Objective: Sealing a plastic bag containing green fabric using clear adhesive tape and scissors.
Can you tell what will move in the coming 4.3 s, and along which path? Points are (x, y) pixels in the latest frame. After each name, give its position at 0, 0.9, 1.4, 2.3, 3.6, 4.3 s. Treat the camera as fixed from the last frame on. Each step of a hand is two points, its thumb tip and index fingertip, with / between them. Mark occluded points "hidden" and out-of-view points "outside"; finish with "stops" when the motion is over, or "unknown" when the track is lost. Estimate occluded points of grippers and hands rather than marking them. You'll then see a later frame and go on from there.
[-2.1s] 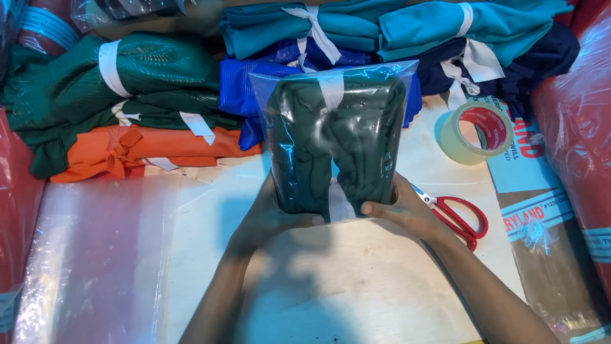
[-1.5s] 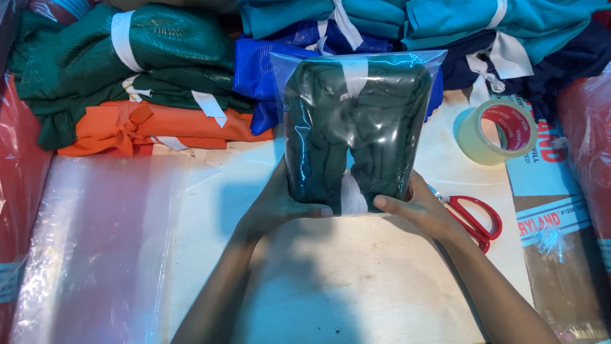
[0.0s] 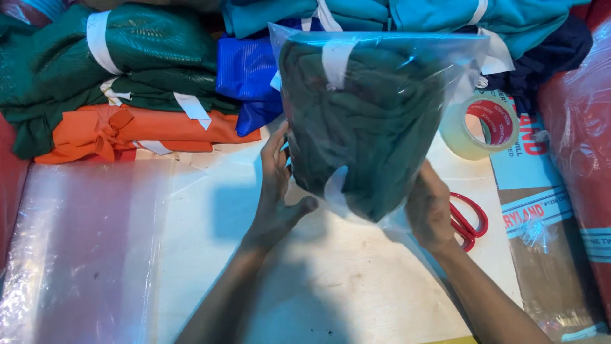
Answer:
clear plastic bag of green fabric: (365, 126) (329, 170) (336, 182) (340, 193) (338, 197) (339, 239)
left hand: (321, 210)/(284, 121) (303, 178)/(299, 162) (269, 155)/(293, 156) (318, 164)/(312, 148) (353, 190)/(314, 145) (285, 163)/(299, 180)
right hand: (441, 204)/(402, 146) (387, 177)/(377, 139) (397, 163)/(382, 135) (375, 169)/(380, 147) (358, 198)/(374, 157) (384, 161)/(363, 158)

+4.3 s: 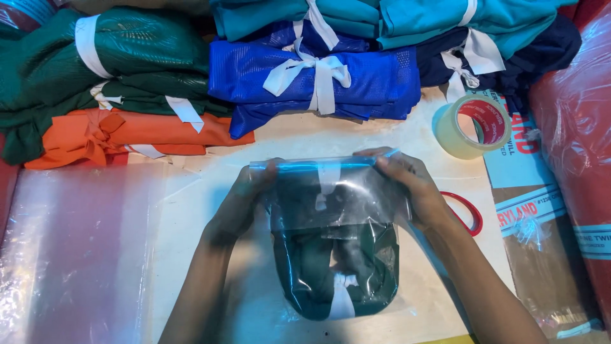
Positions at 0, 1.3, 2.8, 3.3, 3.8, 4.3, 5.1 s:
clear plastic bag of green fabric: (334, 239) (326, 206) (325, 207) (328, 203) (336, 209) stops
roll of clear adhesive tape: (473, 125) (473, 125) (473, 125) (473, 125) (478, 98) (356, 125) (334, 142)
left hand: (278, 164)/(293, 180) (291, 174)/(262, 117) (285, 167)/(286, 159) (282, 178)/(273, 168) (269, 168)/(275, 168) (332, 149)/(318, 104) (338, 181)/(332, 132)
right hand: (377, 160)/(357, 157) (363, 171)/(390, 123) (326, 274)/(315, 235) (422, 128)/(445, 105) (477, 132)/(509, 85) (338, 176)/(354, 118) (350, 169)/(332, 145)

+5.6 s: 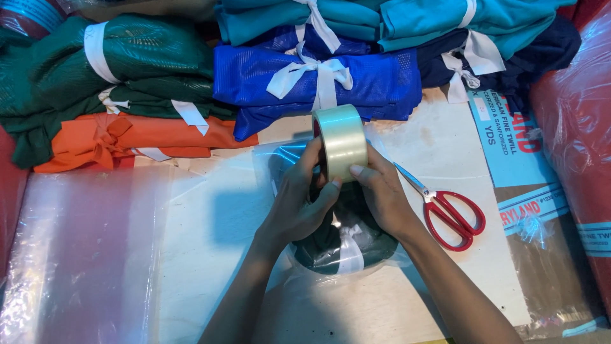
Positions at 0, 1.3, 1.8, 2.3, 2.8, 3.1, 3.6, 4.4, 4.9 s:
left hand: (339, 178)/(343, 138) (342, 170)/(350, 147) (343, 181)/(349, 148) (341, 180)/(345, 144) (340, 181)/(343, 147) (343, 181)/(345, 151) (342, 186)/(348, 154) (338, 180)/(344, 147) (337, 182)/(343, 151)
right hand: (354, 169)/(333, 140) (357, 177)/(335, 162) (357, 177)/(336, 165) (352, 178)/(332, 165) (356, 176)/(333, 163) (358, 177)/(336, 160) (358, 177)/(335, 162) (360, 184)/(338, 168) (359, 182)/(335, 168)

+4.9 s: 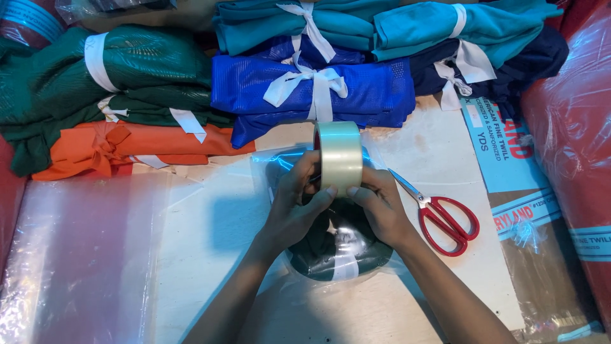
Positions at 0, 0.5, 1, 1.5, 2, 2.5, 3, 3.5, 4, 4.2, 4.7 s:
left hand: (332, 189)/(337, 159) (333, 187)/(337, 157) (333, 189)/(339, 159) (332, 186)/(337, 155) (334, 189)/(339, 158) (338, 189)/(338, 154) (338, 192)/(340, 161) (336, 188)/(336, 146) (335, 190)/(336, 152) (334, 194)/(339, 154) (340, 193)/(345, 160)
right hand: (354, 189)/(330, 175) (350, 191)/(329, 175) (353, 188)/(328, 170) (351, 189)/(327, 172) (352, 189)/(327, 172) (351, 188)/(328, 173) (357, 184)/(332, 173) (344, 184)/(334, 149) (350, 183)/(335, 155) (353, 179)/(333, 155) (356, 184)/(333, 172)

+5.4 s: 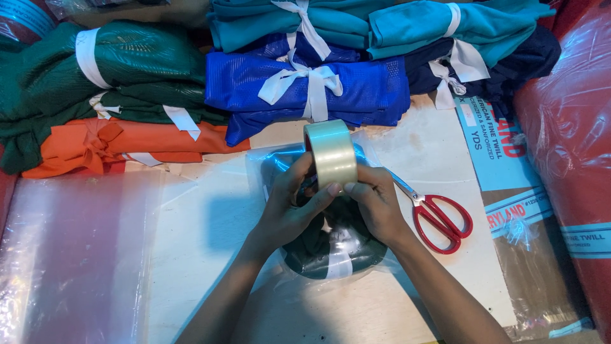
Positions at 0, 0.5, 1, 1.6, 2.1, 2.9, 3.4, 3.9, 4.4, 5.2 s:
left hand: (335, 188)/(338, 151) (337, 195)/(334, 161) (337, 191)/(338, 167) (321, 184)/(332, 157) (325, 188)/(334, 155) (326, 187)/(332, 154) (322, 185)/(328, 145) (321, 185)/(325, 142) (320, 181)/(327, 141) (317, 184)/(322, 143)
right hand: (352, 186)/(330, 182) (354, 184)/(330, 184) (354, 185)/(331, 182) (342, 192)/(317, 182) (353, 189)/(330, 189) (353, 168)/(335, 151) stops

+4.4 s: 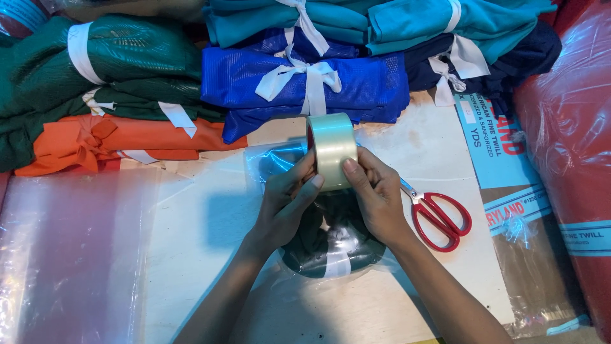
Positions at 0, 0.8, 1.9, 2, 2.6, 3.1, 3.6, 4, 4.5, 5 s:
left hand: (319, 179)/(326, 139) (316, 182)/(321, 141) (318, 180)/(323, 142) (315, 177)/(321, 140) (319, 177)/(322, 144) (325, 181)/(323, 141) (322, 179)/(321, 143) (334, 186)/(328, 146) stops

